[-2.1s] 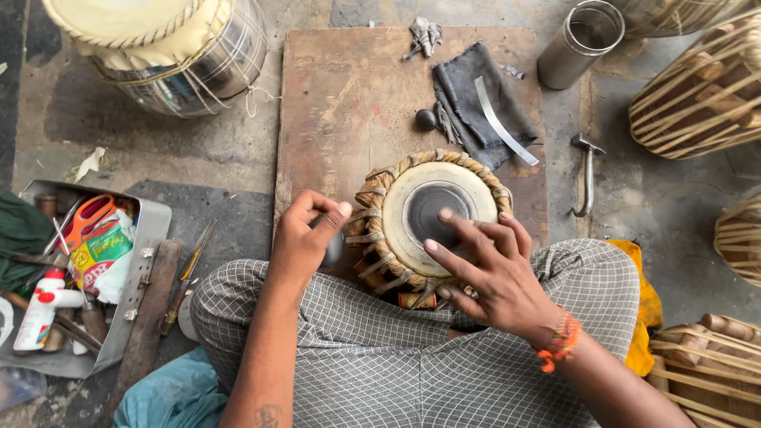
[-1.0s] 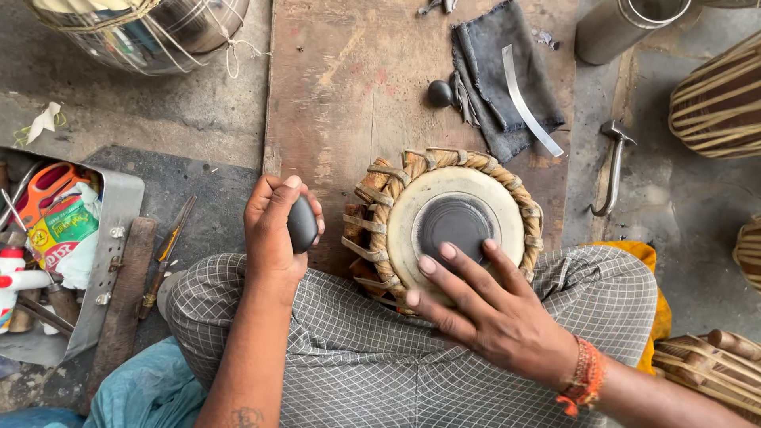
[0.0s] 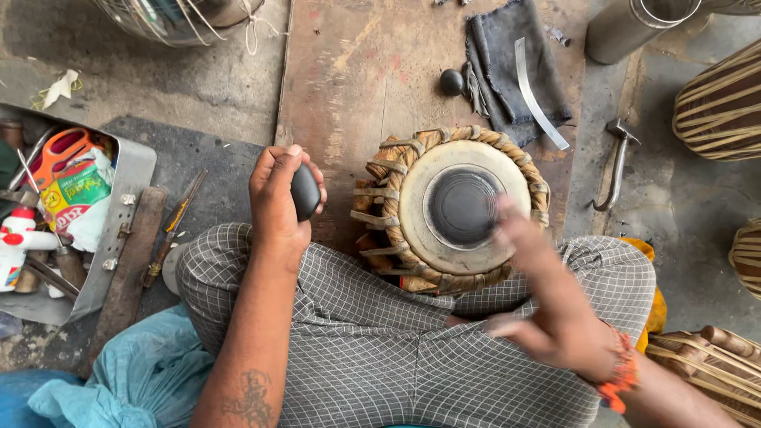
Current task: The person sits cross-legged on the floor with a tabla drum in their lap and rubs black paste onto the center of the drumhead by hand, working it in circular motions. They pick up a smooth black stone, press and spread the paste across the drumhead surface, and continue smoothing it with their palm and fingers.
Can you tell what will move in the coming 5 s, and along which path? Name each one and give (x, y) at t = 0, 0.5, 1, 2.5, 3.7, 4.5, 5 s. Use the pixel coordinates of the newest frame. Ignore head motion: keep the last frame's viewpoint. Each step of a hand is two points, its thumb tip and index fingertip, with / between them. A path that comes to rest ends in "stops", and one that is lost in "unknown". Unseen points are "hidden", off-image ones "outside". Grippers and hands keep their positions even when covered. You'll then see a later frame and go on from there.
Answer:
small wooden tabla drum with black center: (458, 209) (454, 210) (446, 205) (421, 195) (424, 198) (423, 208) (420, 194)
smooth black polishing stone: (304, 191) (309, 194) (320, 189) hidden hidden hidden hidden
left hand: (295, 148)/(299, 162) (304, 151)/(305, 162) (319, 149)/(329, 147) (436, 114)/(440, 107) (488, 174)/(470, 173) (486, 156)/(469, 153) (501, 186)/(493, 187)
right hand: (477, 328)/(490, 214) (459, 302)/(460, 222) (477, 245)/(484, 169) (456, 240)/(458, 193) (490, 174)/(481, 138) stops

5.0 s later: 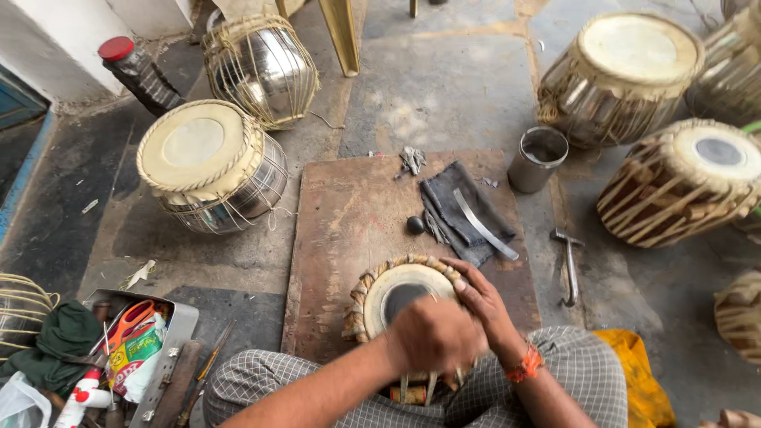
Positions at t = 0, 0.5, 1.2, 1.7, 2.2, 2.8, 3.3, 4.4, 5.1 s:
thin curved metal strip: (478, 228) (478, 228) (478, 228) (478, 228) (478, 228) (478, 228) (478, 228) (478, 228) (452, 221)
left hand: (461, 296)/(457, 298) (452, 281)/(442, 286) (462, 272)/(457, 271) (492, 298)/(484, 291) (471, 280)/(463, 272) (455, 305)/(450, 285) (461, 336)/(456, 310) (476, 331)/(467, 323) (477, 338)/(458, 343)
right hand: (460, 286)/(445, 264) (464, 284)/(448, 263) (472, 278)/(453, 259) (471, 284)/(453, 265) (470, 278)/(452, 262) (466, 280)/(448, 263) (468, 280)/(448, 262) (492, 248)/(496, 243) (457, 254)/(467, 248)

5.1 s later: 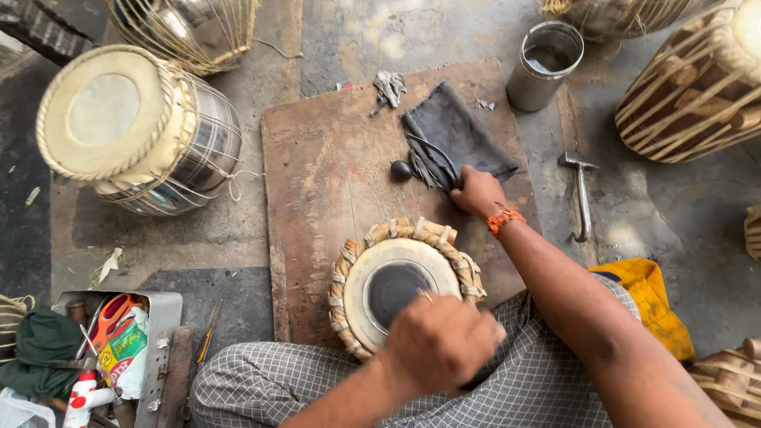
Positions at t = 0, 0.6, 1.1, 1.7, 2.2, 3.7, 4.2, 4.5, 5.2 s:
smooth black polishing stone: (442, 354) hidden hidden hidden hidden hidden hidden hidden (293, 251)
dark gray cloth: (457, 137) (452, 146) (468, 130) stops
thin curved metal strip: (442, 157) (438, 176) stops
left hand: (479, 302)/(458, 311) (469, 301)/(457, 308) (489, 319)/(470, 324) (461, 281)/(446, 289) (481, 314)/(464, 313) (477, 311)/(460, 320) (458, 275)/(444, 287) (483, 310)/(470, 316) (284, 220)/(292, 225)
right hand: (452, 190)/(463, 181) (485, 134)/(481, 144) (453, 158)/(467, 126) (451, 156)/(463, 124) (453, 152)/(467, 124) (453, 152)/(466, 134) (453, 158)/(465, 138) (485, 132)/(474, 123) (462, 151)/(466, 126)

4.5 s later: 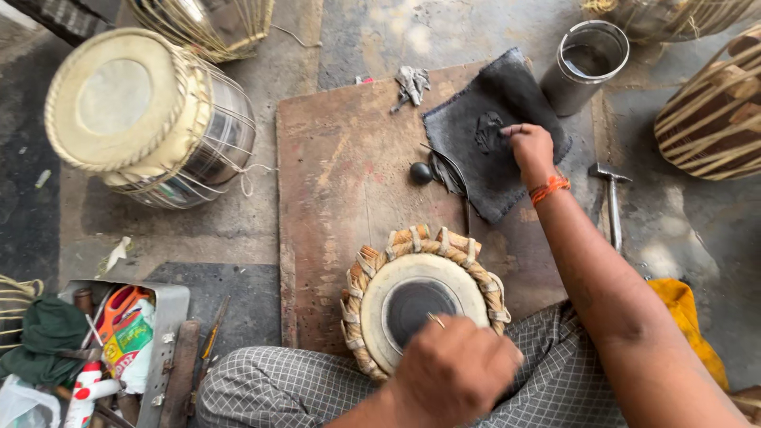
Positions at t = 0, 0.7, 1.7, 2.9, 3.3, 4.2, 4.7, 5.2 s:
small wooden tabla drum with black center: (423, 307) (423, 307) (423, 307) (427, 315) (426, 301) (423, 283) (427, 297) (433, 299)
smooth black polishing stone: hidden (304, 250) (349, 233) (340, 231) stops
left hand: (506, 334)/(491, 338) (296, 219)/(305, 225) (363, 242)/(344, 217) (432, 253)/(437, 234) (419, 220)/(418, 209) (500, 401)/(467, 308) (469, 389)/(449, 298) (440, 373)/(417, 281)
right hand: (508, 134)/(497, 124) (483, 153)/(488, 127) (473, 163)/(486, 139) (498, 125)/(498, 128) (532, 132)/(510, 145) (474, 199)/(466, 177) (478, 207)/(466, 187) (481, 213)/(468, 193)

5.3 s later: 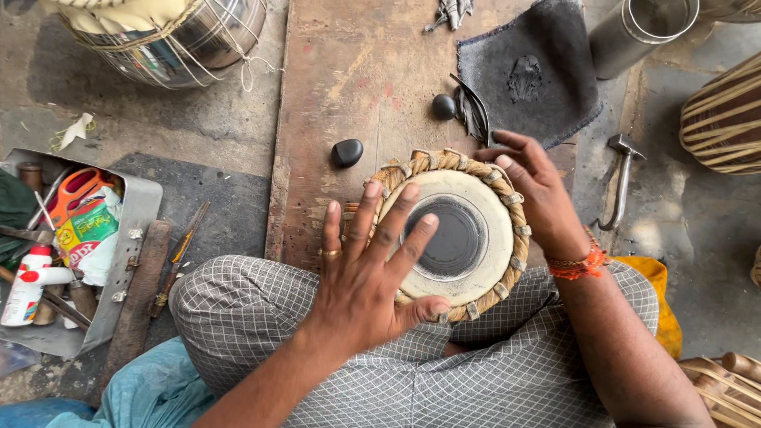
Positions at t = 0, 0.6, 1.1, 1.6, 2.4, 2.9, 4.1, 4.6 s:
small wooden tabla drum with black center: (442, 235) (447, 230) (458, 229) (456, 227) (463, 233) (463, 233) (467, 243) (459, 234)
left hand: (448, 307)/(436, 216) (470, 163)/(482, 138) (464, 154)/(464, 148) (464, 148)/(460, 125) (475, 161)/(475, 146) (474, 161)/(470, 147) (459, 172)/(431, 158) (468, 168)/(468, 146)
right hand: (508, 159)/(500, 135) (461, 284)/(457, 228) (496, 273)/(479, 235) (546, 255)/(504, 224) (466, 300)/(459, 233) (457, 302)/(449, 236) (590, 168)/(565, 140) (504, 280)/(490, 234)

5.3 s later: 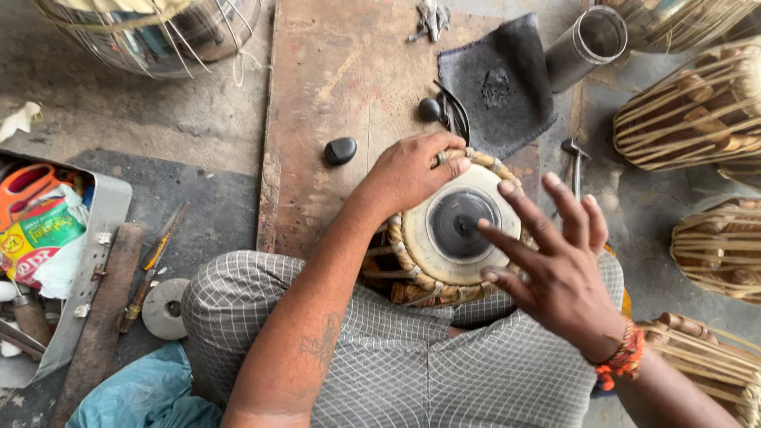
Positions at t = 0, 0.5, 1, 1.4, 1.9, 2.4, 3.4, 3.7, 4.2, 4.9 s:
left hand: (468, 164)/(461, 146) (465, 166)/(458, 147) (461, 161)/(452, 150) (451, 148)/(423, 134) (460, 166)/(462, 144) (453, 164)/(457, 146) (458, 172)/(458, 156) (455, 171)/(450, 159) (437, 152)/(401, 138) (460, 170)/(457, 161)
right hand: (482, 278)/(478, 228) (471, 285)/(462, 228) (462, 289)/(455, 232) (478, 223)/(474, 227) (460, 294)/(458, 230) (462, 288)/(460, 229) (456, 307)/(451, 238) (460, 299)/(456, 232) (478, 295)/(475, 232) (455, 296)/(450, 230)

